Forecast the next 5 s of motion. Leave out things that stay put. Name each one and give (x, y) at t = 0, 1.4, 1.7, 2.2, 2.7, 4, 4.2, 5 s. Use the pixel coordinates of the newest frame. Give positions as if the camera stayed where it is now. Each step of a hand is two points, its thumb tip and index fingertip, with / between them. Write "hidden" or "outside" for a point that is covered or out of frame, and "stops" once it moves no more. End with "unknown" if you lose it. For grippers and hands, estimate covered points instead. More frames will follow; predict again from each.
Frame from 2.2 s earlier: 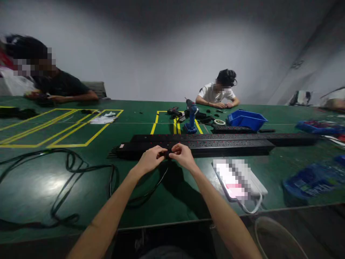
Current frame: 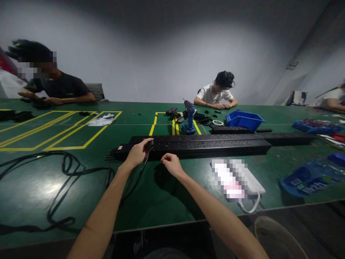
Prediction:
right hand: (164, 161)/(161, 161) (200, 142)/(198, 140) (200, 141)/(199, 138) (200, 142)/(199, 139) (200, 141)/(198, 139) (186, 143)/(183, 142) stops

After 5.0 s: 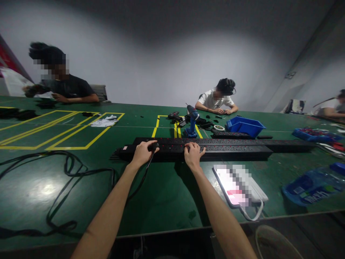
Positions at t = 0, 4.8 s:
left hand: (158, 148)/(156, 140) (157, 132)/(155, 132)
right hand: (188, 147)/(186, 146) (152, 141)/(152, 138)

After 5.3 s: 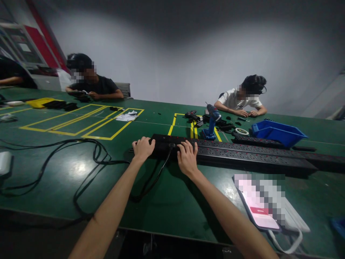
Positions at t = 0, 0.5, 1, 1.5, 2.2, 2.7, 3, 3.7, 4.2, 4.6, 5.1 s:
black power plug with cord: (171, 146) (171, 146) (171, 146) (171, 146) (171, 146) (178, 149) stops
left hand: (154, 139)/(151, 139) (158, 139)/(150, 142) (159, 139)/(152, 142) (164, 139)/(156, 142) (168, 140)/(172, 138) (174, 156)/(178, 143) (179, 156)/(177, 144) (179, 156)/(176, 145) (178, 157)/(176, 144) (178, 157)/(176, 145) (180, 156)/(177, 145)
right hand: (180, 150)/(178, 144) (193, 158)/(199, 147) (192, 159)/(201, 147) (192, 159)/(201, 147) (193, 158)/(194, 150) (187, 163)/(185, 162) (189, 164)/(185, 163) (189, 165)/(186, 164) (190, 165)/(186, 164) (189, 165)/(186, 164) (187, 162)/(184, 163)

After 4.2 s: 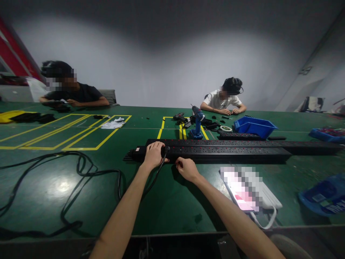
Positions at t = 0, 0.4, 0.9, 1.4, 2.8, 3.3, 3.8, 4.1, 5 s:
left hand: (168, 158)/(165, 146) (168, 158)/(165, 146) (170, 157)/(166, 146) (161, 154)/(166, 145) stops
right hand: (180, 164)/(176, 164) (179, 165)/(176, 164) (177, 162)/(174, 163) (165, 149)/(164, 158) (163, 151)/(165, 158) (164, 151)/(164, 158) stops

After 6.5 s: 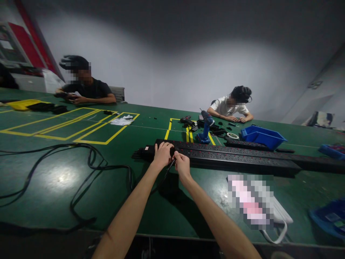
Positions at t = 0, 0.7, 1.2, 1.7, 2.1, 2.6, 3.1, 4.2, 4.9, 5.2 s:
black power plug with cord: (174, 152) (177, 154) (172, 165) stops
long black power strip: (212, 159) (212, 159) (212, 159) (211, 159) (208, 159) (204, 158) (202, 158) (205, 159) (205, 158) (208, 159)
left hand: (171, 155)/(174, 147) (172, 159)/(173, 148) (163, 157)/(160, 141) (166, 156)/(157, 140) (163, 157)/(155, 138) (158, 156)/(150, 141) (155, 155)/(148, 143) (155, 146)/(150, 145) (166, 141)/(162, 139) (165, 141)/(162, 139)
right hand: (175, 151)/(173, 159) (177, 161)/(179, 169) (176, 173)/(178, 178) (200, 152)/(202, 149) (197, 154)/(197, 150) (185, 159)/(190, 150) (183, 159)/(187, 149) (182, 159)/(184, 150) stops

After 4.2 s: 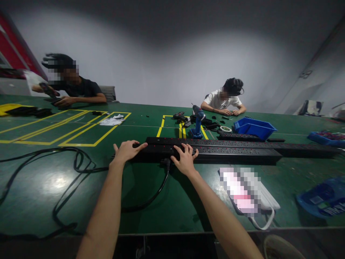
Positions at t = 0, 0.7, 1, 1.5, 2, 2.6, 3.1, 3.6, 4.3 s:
black power plug with cord: (165, 163) (165, 163) (165, 163) (165, 163) (165, 163) (167, 160) (166, 157) (159, 147) (162, 147)
left hand: (145, 145)/(140, 144) (156, 138)/(153, 137) (155, 138)/(153, 137) (155, 138)/(153, 137) (158, 147)/(161, 145) (165, 164)/(172, 158) (166, 159)/(171, 154) (164, 146)/(165, 140) (166, 148)/(168, 142)
right hand: (173, 155)/(175, 146) (173, 155)/(175, 146) (174, 156)/(174, 147) (174, 157)/(175, 147) (178, 155)/(178, 145) (182, 155)/(182, 146) stops

